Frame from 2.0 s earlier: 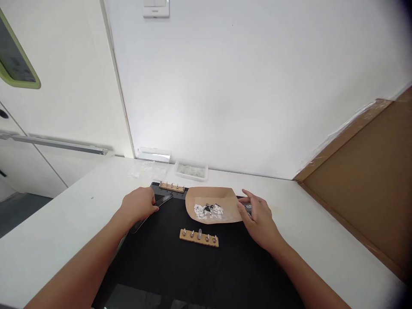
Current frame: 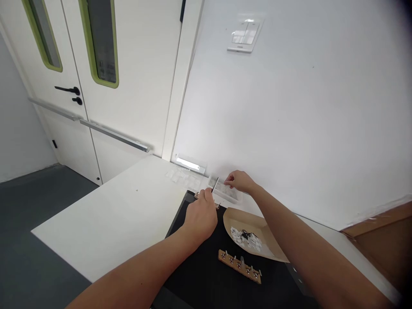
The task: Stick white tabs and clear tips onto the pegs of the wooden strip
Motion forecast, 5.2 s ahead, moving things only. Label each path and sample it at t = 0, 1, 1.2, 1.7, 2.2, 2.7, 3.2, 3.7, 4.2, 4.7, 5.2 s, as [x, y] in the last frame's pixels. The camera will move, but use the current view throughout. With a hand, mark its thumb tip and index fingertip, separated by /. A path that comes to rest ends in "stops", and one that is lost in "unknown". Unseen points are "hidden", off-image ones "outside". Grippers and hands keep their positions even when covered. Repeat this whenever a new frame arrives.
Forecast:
black nail file: [213, 188] [233, 204] [247, 217] [231, 207] [235, 219] [235, 220] [232, 219] [244, 222] [250, 223] [254, 234] [257, 231]
clear nail tip: [225, 183] [255, 209] [267, 223] [269, 223] [263, 225] [261, 226] [256, 227] [257, 227] [258, 232] [260, 231] [262, 230]
left hand: [209, 203]/[210, 191] [229, 209]/[229, 211] [242, 223]/[244, 223] [223, 221]/[238, 218] [233, 233]/[233, 234] [231, 235]/[231, 239] [225, 232]/[229, 237] [232, 230]/[247, 232] [238, 228]/[248, 216] [252, 239]/[242, 251] [256, 239]/[248, 247]
right hand: [224, 182]/[225, 181] [257, 208]/[255, 206] [272, 224]/[266, 218] [274, 225]/[268, 220] [267, 226]/[261, 224] [266, 227]/[260, 225] [260, 229]/[256, 229] [261, 230]/[259, 232] [264, 235]/[259, 235] [265, 234]/[263, 237] [268, 232]/[265, 235]

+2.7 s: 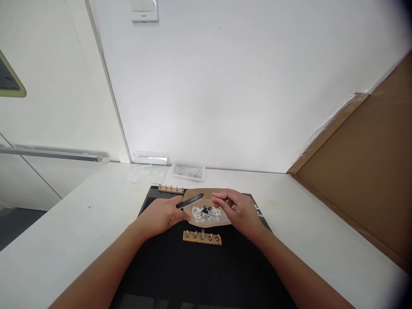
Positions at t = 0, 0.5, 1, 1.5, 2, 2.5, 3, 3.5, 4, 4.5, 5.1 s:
black nail file: [189, 202] [187, 201] [191, 201] [195, 200] [200, 208] [202, 205] [203, 205] [201, 204] stops
clear nail tip: [212, 197] [209, 200] [209, 200] [207, 205] [207, 203] [210, 202] [210, 200] [205, 201] [202, 202] stops
left hand: [187, 217]/[191, 220] [182, 216]/[190, 218] [185, 212]/[200, 208] [190, 208]/[199, 194] [200, 214]/[196, 227] [202, 212]/[202, 221] [204, 211]/[204, 227] [202, 209]/[198, 227] stops
right hand: [215, 197]/[212, 197] [211, 201]/[210, 202] [212, 201]/[212, 204] [210, 206]/[209, 206] [211, 204]/[211, 208] [214, 201]/[213, 205] [214, 200]/[213, 205] [208, 198]/[211, 206] [205, 198]/[209, 207] stops

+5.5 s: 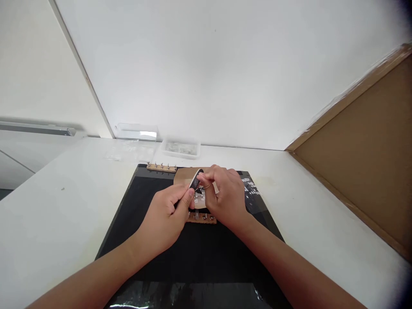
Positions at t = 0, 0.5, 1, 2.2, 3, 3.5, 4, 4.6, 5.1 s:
black nail file: [194, 182] [195, 184] [195, 183] [187, 173] [176, 177] [173, 177] [167, 182] [142, 198] [142, 198]
clear nail tip: [198, 177] [199, 176] [200, 178] [193, 188] [197, 191] [196, 196] [194, 200] [188, 206] [191, 204]
left hand: [193, 191]/[189, 211] [194, 191]/[189, 212] [193, 191]/[192, 208] [182, 185]/[189, 170] [172, 186]/[178, 170] [169, 179]/[175, 174] [164, 184]/[163, 180] [185, 202]/[187, 206] [191, 202]/[192, 207]
right hand: [201, 179]/[205, 189] [203, 178]/[206, 188] [203, 176]/[206, 186] [196, 185]/[200, 193] [200, 190]/[210, 193] [198, 194]/[208, 196] [196, 198]/[203, 200] [190, 209]/[203, 208] [192, 207]/[204, 209]

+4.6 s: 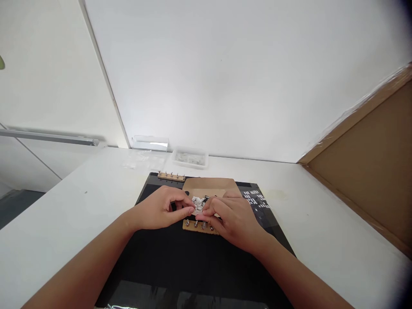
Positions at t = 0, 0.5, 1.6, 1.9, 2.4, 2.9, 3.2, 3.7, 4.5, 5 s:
wooden strip with five metal pegs: [203, 227] [203, 227] [203, 227] [203, 227] [204, 231] [202, 234] stops
clear nail tip: [196, 214] [198, 212] [199, 209] [206, 204] [205, 209] [189, 229] [187, 230] [187, 232] stops
left hand: [193, 210]/[195, 213] [198, 210]/[200, 215] [197, 210]/[193, 215] [190, 239]/[187, 215] [190, 240]/[198, 200] [188, 243]/[198, 205] [187, 244]/[197, 208] [183, 244]/[194, 217] [187, 249]/[189, 220] [185, 243]/[194, 216]
right hand: [198, 216]/[210, 216] [200, 214]/[212, 217] [196, 219]/[204, 207] [204, 211]/[210, 203] [200, 224]/[211, 209] [183, 249]/[194, 228] [181, 246]/[193, 227] [180, 248]/[193, 228] [180, 250]/[190, 230] [183, 252]/[190, 229]

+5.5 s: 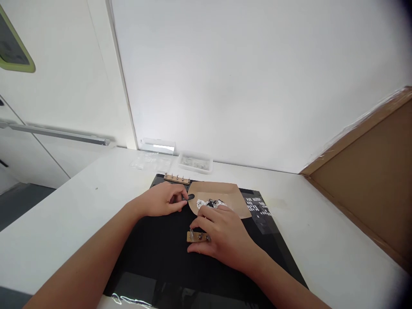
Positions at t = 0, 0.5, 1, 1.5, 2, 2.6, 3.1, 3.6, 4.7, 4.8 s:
black nail file: [180, 198] [181, 196] [180, 195] [177, 180] [170, 175] [172, 175] [172, 176] [173, 177] [209, 192] [212, 192]
clear nail tip: hidden hidden hidden hidden hidden hidden [196, 158] [198, 153] [221, 190] [220, 193]
left hand: [185, 204]/[187, 203] [182, 201]/[177, 196] [181, 198]/[176, 200] [180, 182]/[177, 186] [179, 180]/[177, 183] [179, 179]/[176, 183] [179, 179]/[176, 183] [180, 180]/[178, 184] [198, 194]/[201, 187] [200, 194]/[202, 189]
right hand: [188, 250]/[195, 228] [199, 223]/[204, 213] [208, 206]/[205, 202] [210, 178]/[212, 184] [195, 165]/[196, 161] [196, 161]/[198, 158] [195, 160]/[197, 158] [197, 154]/[199, 151] [225, 193]/[220, 190] [223, 194]/[218, 191]

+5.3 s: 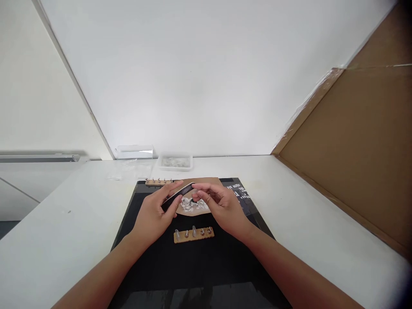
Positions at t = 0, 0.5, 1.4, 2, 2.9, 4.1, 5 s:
black nail file: [179, 193] [183, 195] [182, 194] [180, 194] [167, 192] [173, 189] [181, 196]
clear nail tip: [194, 191] [192, 199] [190, 200] [190, 202] [196, 191] stops
left hand: [181, 197]/[183, 182] [187, 203]/[191, 198] [186, 202]/[190, 201] [186, 204]/[189, 202] [160, 206]/[167, 204] [169, 196]/[180, 182] [183, 197]/[189, 194]
right hand: [198, 190]/[192, 185] [194, 198]/[197, 197] [192, 201]/[194, 194] [192, 199]/[188, 201] [198, 192]/[197, 191] stops

